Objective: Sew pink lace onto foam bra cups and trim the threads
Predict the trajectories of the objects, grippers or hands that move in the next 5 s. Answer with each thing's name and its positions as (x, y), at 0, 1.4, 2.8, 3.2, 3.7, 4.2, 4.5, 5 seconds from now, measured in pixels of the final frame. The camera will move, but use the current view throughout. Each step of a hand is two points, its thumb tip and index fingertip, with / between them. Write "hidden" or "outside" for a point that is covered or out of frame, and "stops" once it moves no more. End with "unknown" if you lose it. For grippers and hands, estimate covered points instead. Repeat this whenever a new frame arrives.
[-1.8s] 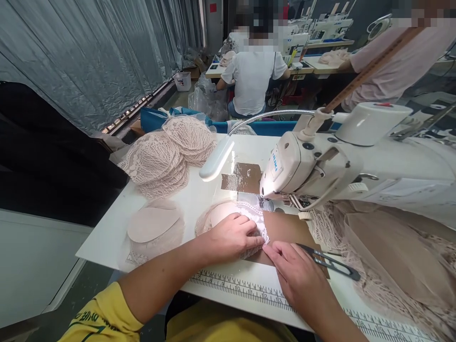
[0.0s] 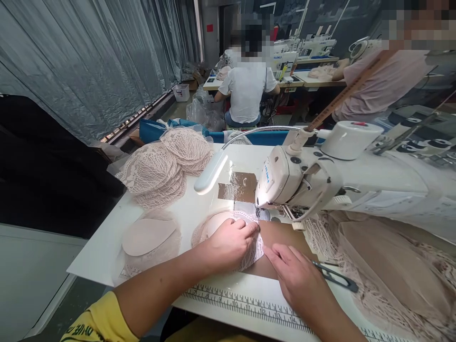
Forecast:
pink foam bra cup with lace: (227, 238) (228, 211) (231, 234) (232, 243) (232, 236) (234, 223) (233, 219) (231, 214)
left hand: (248, 245)/(249, 240) (244, 220)/(257, 213) (244, 221)/(237, 223) (251, 231)/(255, 226) (250, 231)/(259, 221) (246, 228)/(257, 221) (250, 227)/(258, 220) (249, 221)/(255, 214)
right hand: (287, 266)/(262, 248) (277, 237)/(258, 223) (275, 230)/(262, 219) (276, 231)/(262, 220) (272, 230)/(258, 220) (272, 231)/(258, 221) (273, 232)/(257, 222) (270, 229)/(256, 219)

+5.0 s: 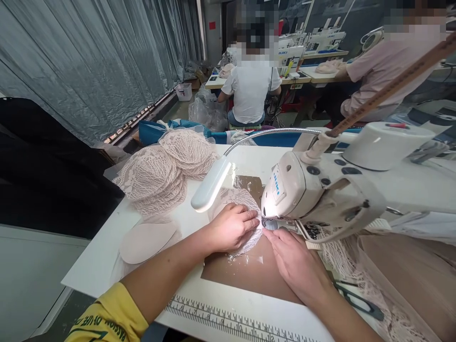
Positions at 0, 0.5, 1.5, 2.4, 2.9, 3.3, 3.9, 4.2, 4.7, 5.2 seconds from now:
pink foam bra cup with lace: (234, 222) (234, 222) (234, 218) (233, 217) (232, 215) (230, 213) (230, 213) (229, 211) (231, 205) (221, 199)
left hand: (255, 232)/(261, 223) (257, 247)/(262, 239) (258, 253)/(261, 232) (258, 249)/(249, 245) (263, 251)/(266, 236) (258, 248)/(264, 234) (260, 244)/(263, 240) (258, 236)/(262, 232) (252, 224)/(258, 216) (240, 209)/(246, 201)
right hand: (279, 241)/(262, 229) (280, 244)/(263, 231) (277, 242)/(264, 229) (271, 254)/(257, 247) (281, 249)/(263, 237) (279, 243)/(264, 229) (281, 247)/(263, 235) (280, 245)/(263, 230) (277, 245)/(263, 234) (275, 244)/(263, 235)

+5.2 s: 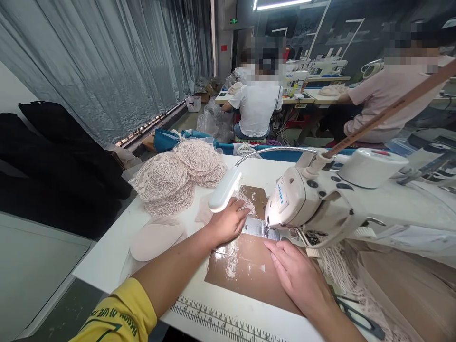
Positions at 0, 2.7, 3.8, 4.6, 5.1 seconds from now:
pink foam bra cup with lace: (157, 242) (241, 299) (250, 285) (243, 262) (242, 259)
left hand: (244, 217)/(251, 210) (246, 261)/(234, 262) (261, 264)/(267, 242) (252, 253)/(265, 236) (264, 262)/(263, 251)
right hand: (277, 253)/(266, 243) (291, 258)/(278, 267) (272, 260)/(265, 245) (278, 253)/(268, 241) (283, 258)/(267, 248)

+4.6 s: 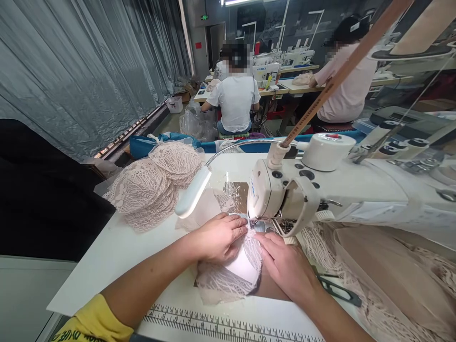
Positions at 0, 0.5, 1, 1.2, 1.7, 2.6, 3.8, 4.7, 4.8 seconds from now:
pink foam bra cup with lace: (229, 260) (228, 258) (227, 254) (226, 251) (224, 251) (224, 250) (224, 247) (225, 243) (226, 242)
left hand: (238, 249)/(249, 231) (249, 256)/(248, 245) (244, 247)/(246, 238) (241, 242)/(246, 234) (244, 252)/(259, 243) (247, 238)/(243, 243) (246, 244)/(249, 233) (232, 241)/(224, 241) (229, 242)/(220, 243)
right hand: (263, 245)/(254, 235) (267, 249)/(253, 242) (267, 247)/(252, 238) (268, 247)/(253, 236) (267, 244)/(254, 235) (257, 245)/(255, 253) (262, 246)/(251, 237) (252, 264)/(244, 259) (252, 262)/(244, 259)

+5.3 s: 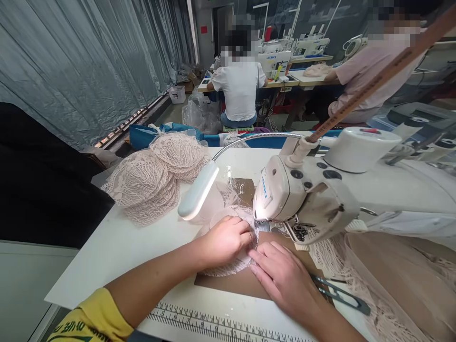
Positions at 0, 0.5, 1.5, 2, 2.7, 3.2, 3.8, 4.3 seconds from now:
pink foam bra cup with lace: (227, 241) (229, 241) (233, 238) (230, 232) (232, 225) stops
left hand: (250, 244)/(254, 238) (244, 249)/(258, 237) (246, 242)/(258, 232) (246, 234)/(254, 224) (252, 254)/(248, 241) (245, 234)/(236, 240) (249, 247)/(254, 237) (248, 250)/(257, 235)
right hand: (256, 262)/(248, 258) (268, 243)/(255, 232) (269, 244)/(256, 233) (267, 244)/(254, 232) (268, 245)/(256, 236) (270, 250)/(254, 248) (271, 252)/(254, 249) (271, 250)/(255, 244)

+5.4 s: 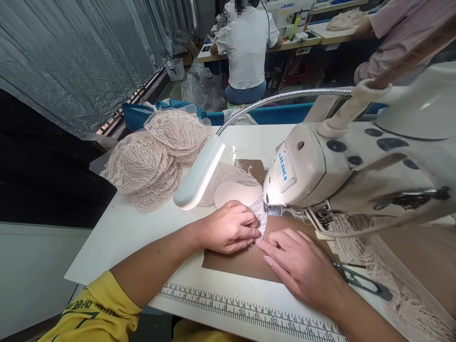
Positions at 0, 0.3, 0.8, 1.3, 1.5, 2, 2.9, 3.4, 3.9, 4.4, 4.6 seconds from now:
pink foam bra cup with lace: (239, 203) (239, 203) (239, 203) (240, 199) (240, 197) (237, 192) (239, 219) (235, 214) (230, 216) (231, 221) (235, 226)
left hand: (254, 243)/(262, 237) (254, 247)/(263, 242) (259, 233)/(268, 220) (260, 229)/(267, 217) (260, 228)/(268, 219) (256, 219)/(266, 213) (258, 241)/(245, 224) (246, 231)/(242, 237) (246, 212)/(236, 216) (248, 228)/(240, 230) (243, 234)/(244, 229)
right hand: (269, 254)/(262, 252) (280, 247)/(262, 237) (280, 247)/(263, 242) (285, 241)/(265, 234) (285, 237)/(265, 224) (288, 232)/(266, 214) (287, 230)/(270, 217) (280, 233)/(266, 222) (254, 237)/(254, 220) (263, 247)/(259, 245) (277, 282)/(262, 265)

